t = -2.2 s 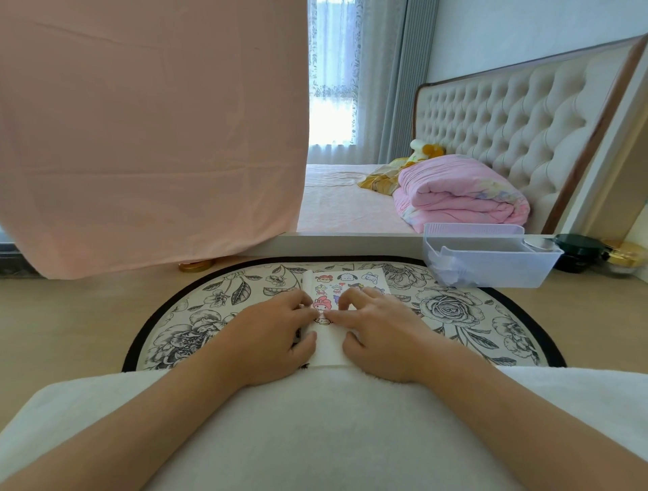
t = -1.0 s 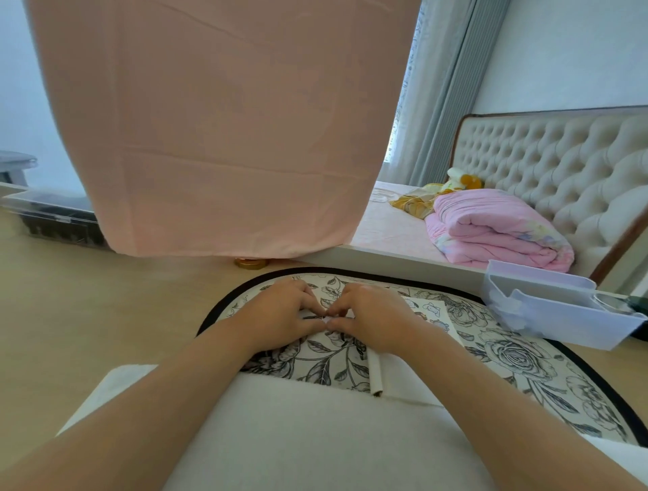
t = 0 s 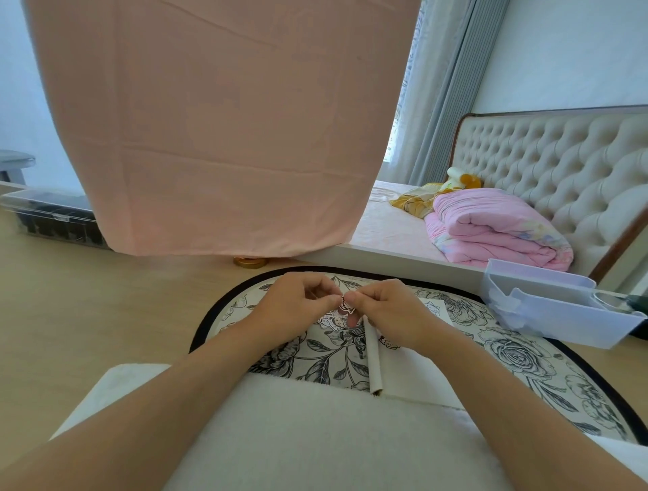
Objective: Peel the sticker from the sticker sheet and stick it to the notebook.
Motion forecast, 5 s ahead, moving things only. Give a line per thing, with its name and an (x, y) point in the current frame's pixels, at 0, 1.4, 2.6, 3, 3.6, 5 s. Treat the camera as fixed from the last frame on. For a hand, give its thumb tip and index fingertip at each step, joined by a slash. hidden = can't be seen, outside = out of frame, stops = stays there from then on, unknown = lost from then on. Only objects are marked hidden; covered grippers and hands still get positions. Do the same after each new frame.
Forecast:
small red-brown cartoon sticker: (345, 307) (409, 319) (407, 318) (408, 314) (405, 315) (411, 306)
left hand: (342, 298)/(345, 300) (410, 316)/(414, 320) (402, 313)/(405, 321) (408, 311)/(407, 321) (403, 311)/(404, 322) (412, 303)/(416, 311)
right hand: (344, 290)/(341, 314) (414, 312)/(413, 316) (413, 315)/(414, 323) (412, 309)/(409, 318) (410, 310)/(406, 321) (414, 299)/(410, 316)

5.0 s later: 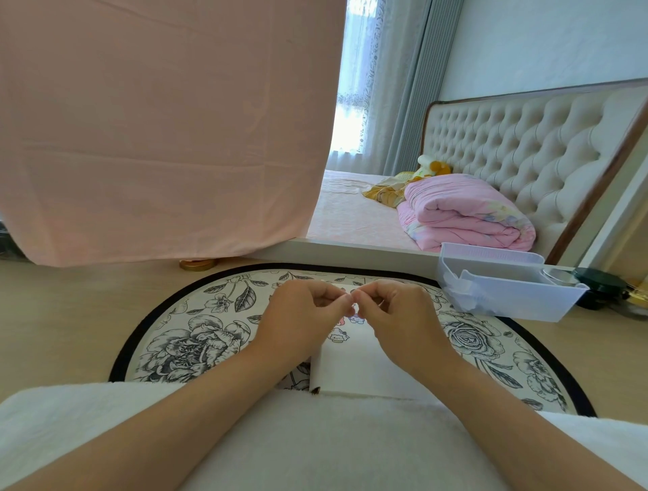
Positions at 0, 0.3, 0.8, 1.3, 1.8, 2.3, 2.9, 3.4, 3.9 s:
small red-brown cartoon sticker: (352, 298) (349, 296) (347, 296) (377, 287) (435, 274) (412, 278) (350, 287) (354, 311) (346, 312)
left hand: (352, 294)/(357, 302) (347, 294)/(352, 303) (345, 297)/(346, 304) (376, 287)/(379, 290) (418, 280)/(424, 285) (397, 288)/(405, 295) (351, 303)/(357, 305) (344, 301)/(345, 293) (334, 296)/(337, 299)
right hand: (357, 290)/(352, 308) (353, 291)/(348, 306) (353, 292)/(350, 299) (381, 283)/(377, 291) (479, 255)/(476, 263) (468, 252)/(461, 247) (355, 285)/(355, 298) (359, 303)/(355, 309) (351, 304)/(350, 304)

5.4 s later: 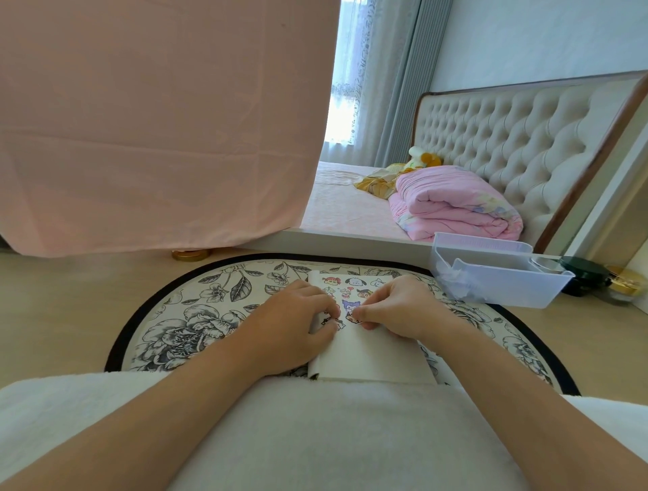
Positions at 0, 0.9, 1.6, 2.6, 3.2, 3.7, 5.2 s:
dark-outlined cartoon character sticker: hidden hidden hidden hidden hidden (267, 305) (362, 304)
left hand: (337, 319)/(341, 314) (345, 329)/(356, 321) (347, 328)/(352, 326) (348, 329)/(361, 317) (282, 283)/(293, 270) (271, 304)/(275, 295) (355, 290)/(360, 289)
right hand: (349, 313)/(357, 320) (371, 329)/(350, 320) (375, 336)/(352, 319) (378, 336)/(361, 330) (344, 305)/(329, 290) (271, 306)/(269, 298) (368, 302)/(365, 304)

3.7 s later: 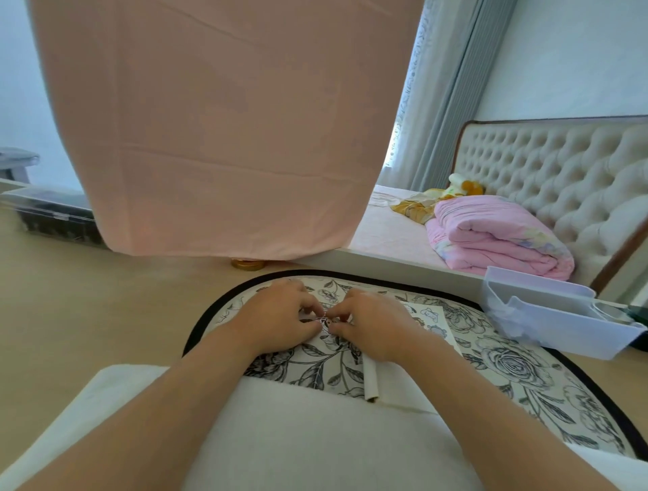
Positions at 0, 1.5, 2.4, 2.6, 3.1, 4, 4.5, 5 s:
dark-outlined cartoon character sticker: (325, 322) (415, 332) (417, 333) (414, 325) (414, 323) (412, 322) stops
left hand: (325, 321)/(328, 312) (413, 318)/(418, 317) (414, 324)/(414, 329) (415, 326)/(417, 329) (417, 320)/(418, 322) (413, 321)/(418, 320) (415, 322)/(419, 322) (417, 315)/(411, 303)
right hand: (325, 323)/(322, 315) (424, 331)/(421, 333) (420, 326)/(417, 328) (420, 324)/(419, 326) (420, 318)/(418, 325) (422, 320)/(419, 329) (423, 322)/(418, 334) (425, 315)/(420, 325)

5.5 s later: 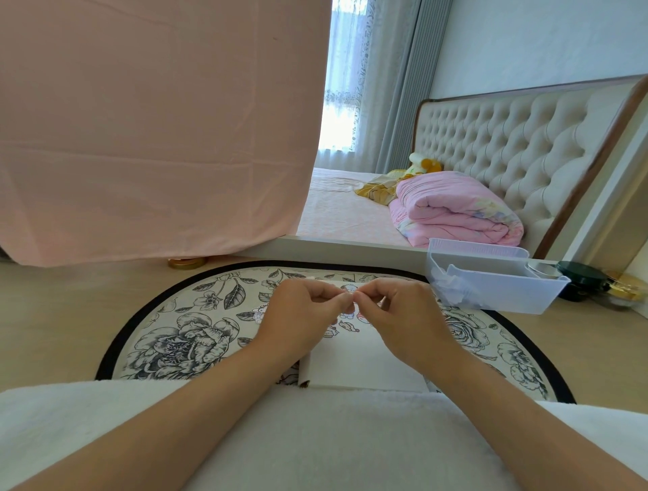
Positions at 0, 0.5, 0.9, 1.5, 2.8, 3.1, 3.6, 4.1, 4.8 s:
dark-outlined cartoon character sticker: (352, 295) (348, 293) (344, 291) (363, 284) (386, 284) (373, 289) (371, 296) (369, 299) (373, 335)
left hand: (351, 293)/(355, 301) (344, 298)/(348, 307) (340, 296)/(342, 302) (364, 287)/(365, 295) (375, 285)/(380, 292) (371, 293)/(372, 301) (363, 297)/(364, 305) (361, 300)/(362, 309) (349, 321)/(359, 311)
right hand: (355, 292)/(351, 303) (353, 294)/(350, 307) (348, 294)/(347, 293) (367, 283)/(363, 288) (389, 297)/(394, 278) (375, 294)/(379, 293) (378, 292)/(374, 300) (373, 298)/(377, 301) (372, 323)/(382, 337)

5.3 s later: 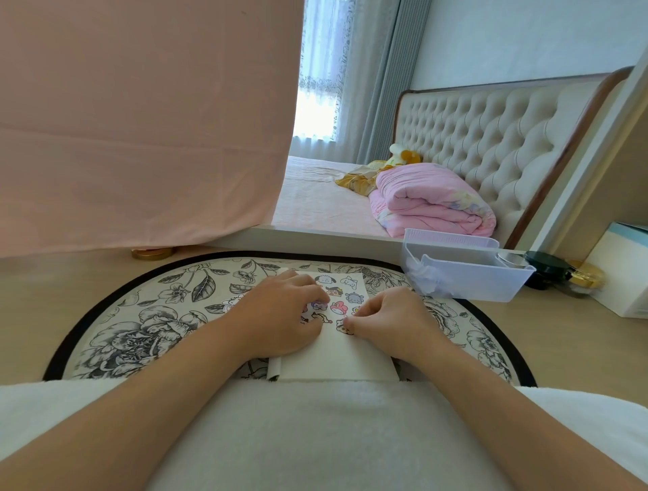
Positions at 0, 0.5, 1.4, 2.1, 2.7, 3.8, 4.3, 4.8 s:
left hand: (325, 313)/(335, 298) (332, 327)/(348, 330) (337, 345)/(355, 321) (341, 345)/(351, 320) (344, 346)/(348, 308) (324, 319)/(334, 303) (229, 297)/(244, 283) (228, 301)/(233, 291)
right hand: (342, 321)/(353, 329) (370, 311)/(351, 305) (368, 347)/(350, 328) (372, 353)/(355, 335) (375, 360)/(359, 354) (359, 336)/(341, 321) (240, 296)/(240, 288) (235, 287)/(240, 295)

